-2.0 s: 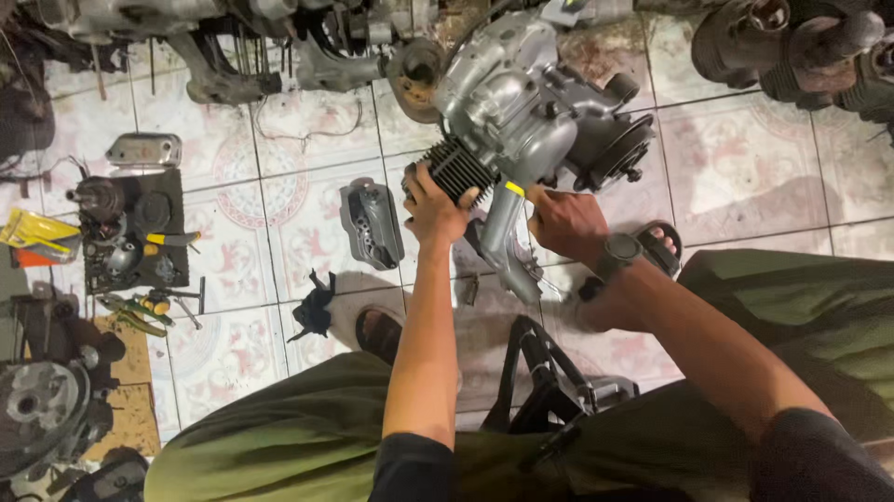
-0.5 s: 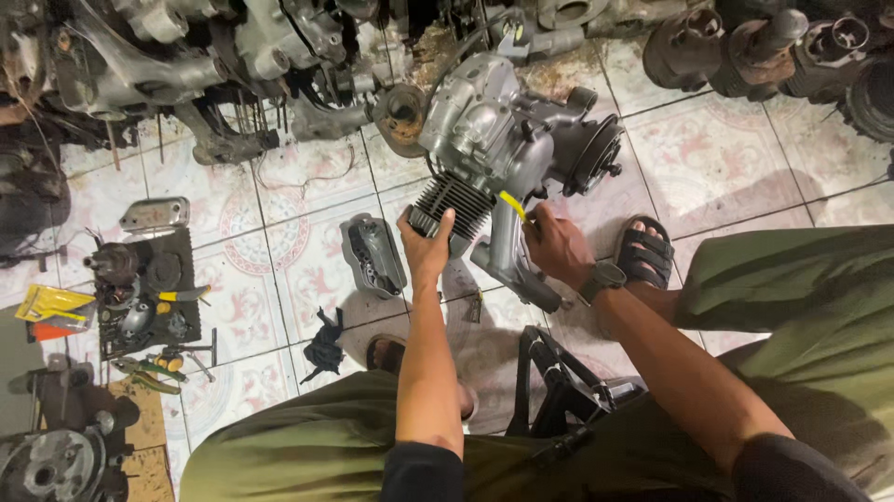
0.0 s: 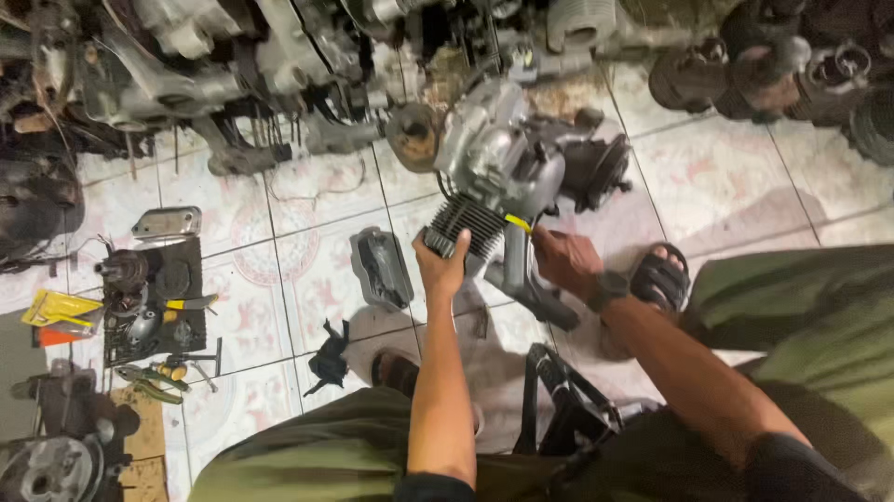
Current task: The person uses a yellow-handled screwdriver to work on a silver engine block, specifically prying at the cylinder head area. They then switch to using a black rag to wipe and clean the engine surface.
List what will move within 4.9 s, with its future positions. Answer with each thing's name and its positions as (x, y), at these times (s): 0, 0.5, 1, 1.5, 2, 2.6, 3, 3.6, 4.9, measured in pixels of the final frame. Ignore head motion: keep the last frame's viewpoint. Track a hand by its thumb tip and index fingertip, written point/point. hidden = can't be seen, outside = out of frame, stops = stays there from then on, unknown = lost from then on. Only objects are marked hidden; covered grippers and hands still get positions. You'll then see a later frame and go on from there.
yellow-handled brush: (522, 224) (507, 203) (510, 228) (521, 218) (584, 157) (520, 220) (555, 220) (546, 240) (542, 238)
small yellowish lighter: (481, 323) (481, 323) (481, 323) (481, 323) (481, 323) (481, 323) (480, 307) (496, 273) (528, 249)
left hand: (466, 230)/(424, 234) (468, 220)/(423, 227) (470, 242)/(431, 248) (465, 231)/(426, 233) (398, 276)/(403, 278) (440, 313)/(435, 307) (491, 330)/(470, 313) (489, 276)/(481, 274) (509, 246)/(512, 255)
right hand: (538, 247)/(531, 230) (521, 224)/(527, 226) (524, 246)/(526, 247) (531, 234)/(531, 238) (591, 178)/(597, 174) (529, 233)/(546, 228) (565, 232)/(577, 234) (563, 249)/(559, 242) (557, 243)/(554, 240)

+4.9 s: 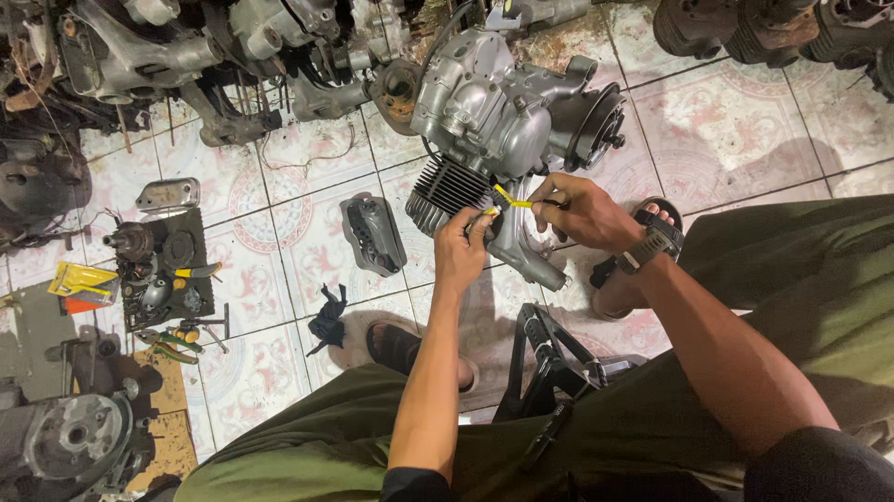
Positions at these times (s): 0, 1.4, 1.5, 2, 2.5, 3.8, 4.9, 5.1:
yellow-handled brush: (520, 204) (519, 209) (519, 210) (521, 196) (513, 192) (495, 177) (499, 181) (502, 179)
small yellowish lighter: (486, 216) (481, 218) (479, 218) (465, 270) (476, 294) hidden hidden hidden
left hand: (485, 214)/(489, 222) (480, 216)/(485, 224) (478, 213)/(484, 221) (464, 274)/(467, 274) (465, 295)/(463, 285) (445, 201)/(423, 188) (449, 204)/(428, 196) (448, 200)/(426, 189)

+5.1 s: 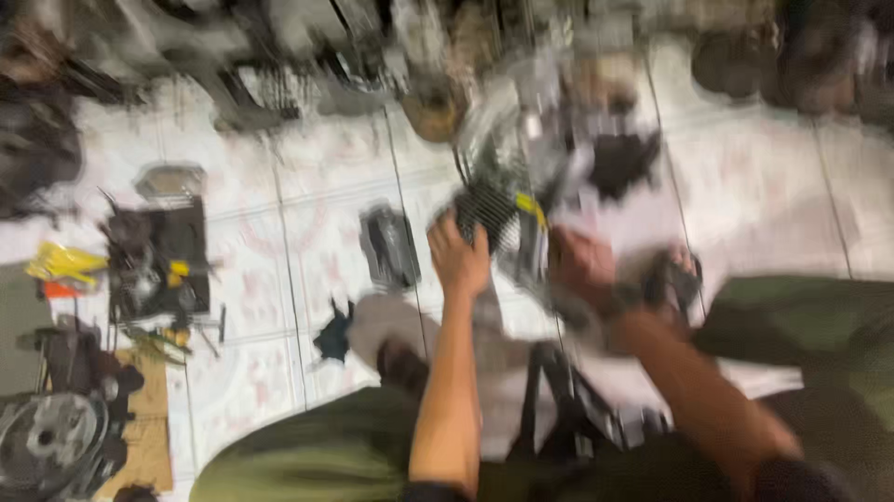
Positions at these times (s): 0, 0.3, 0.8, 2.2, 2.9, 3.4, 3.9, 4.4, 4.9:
yellow-handled brush: (534, 211) (525, 202) (529, 203) (541, 209) (534, 215) (526, 232) (525, 212) (529, 215) (520, 217)
left hand: (477, 228)/(453, 213) (473, 223)/(450, 210) (469, 222)/(442, 201) (474, 230)/(451, 213) (475, 222)/(450, 211) (478, 252)/(454, 240) (475, 234)/(451, 213) (479, 241)/(454, 221) (474, 231)/(451, 212)
right hand: (558, 238)/(557, 244) (540, 228)/(545, 226) (545, 230)/(545, 236) (561, 237)/(566, 240) (552, 243)/(556, 249) (546, 269)/(548, 263) (536, 243)/(539, 239) (543, 244)/(546, 245) (533, 246)/(538, 238)

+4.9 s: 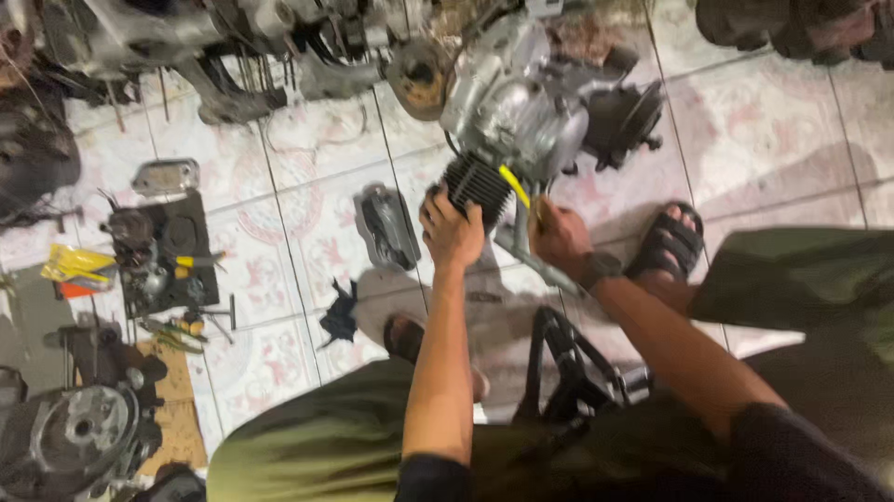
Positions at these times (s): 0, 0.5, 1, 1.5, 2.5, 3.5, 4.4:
yellow-handled brush: (517, 187) (519, 175) (516, 173) (507, 163) (528, 178) (527, 179) (525, 171)
right hand: (531, 217)/(536, 208) (529, 213)/(534, 207) (530, 203)/(533, 200) (509, 207)/(520, 182) (545, 208)/(546, 201) (546, 200)/(554, 210) (552, 206)/(554, 204)

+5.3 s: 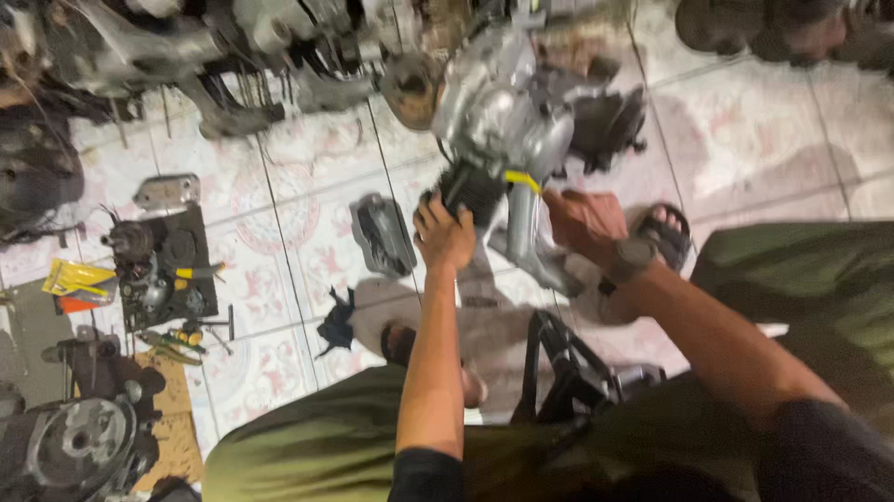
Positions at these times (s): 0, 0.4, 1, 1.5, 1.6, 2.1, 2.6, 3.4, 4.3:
yellow-handled brush: (527, 181) (511, 176) (524, 186) (519, 177) (520, 182) (518, 177) (515, 178) (508, 179) (506, 175)
right hand: (550, 205)/(561, 212) (541, 202)/(543, 210) (555, 211)/(546, 206) (545, 204)/(551, 208) (545, 206)/(549, 209) (540, 204)/(540, 203) (537, 195)/(544, 189) (527, 207)/(531, 206) (520, 206)/(524, 206)

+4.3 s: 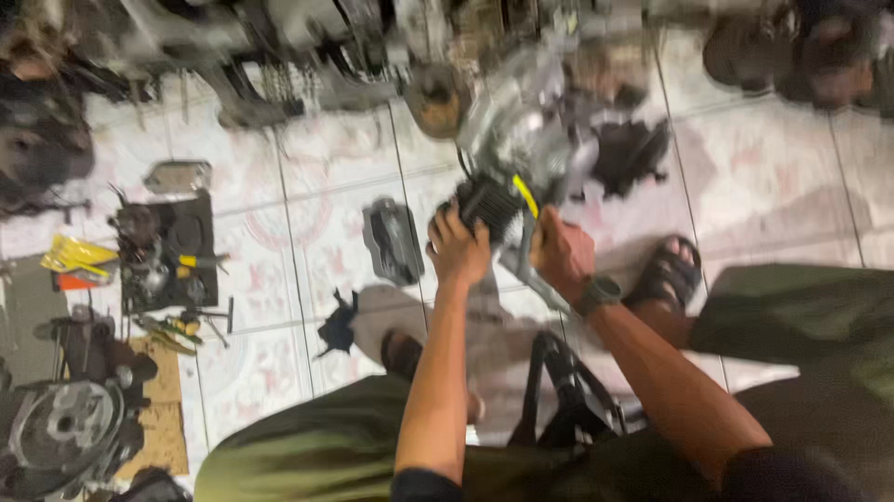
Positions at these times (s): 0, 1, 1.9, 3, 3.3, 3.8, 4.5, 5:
yellow-handled brush: (527, 195) (511, 176) (519, 185) (528, 206) (536, 210) (531, 198) (532, 205) (522, 204)
right hand: (539, 227)/(543, 228) (516, 201)/(520, 200) (515, 235)/(529, 192) (542, 244)/(541, 233) (543, 241)/(554, 227) (550, 226)/(545, 214) (546, 234)/(541, 216) (533, 247)/(527, 226)

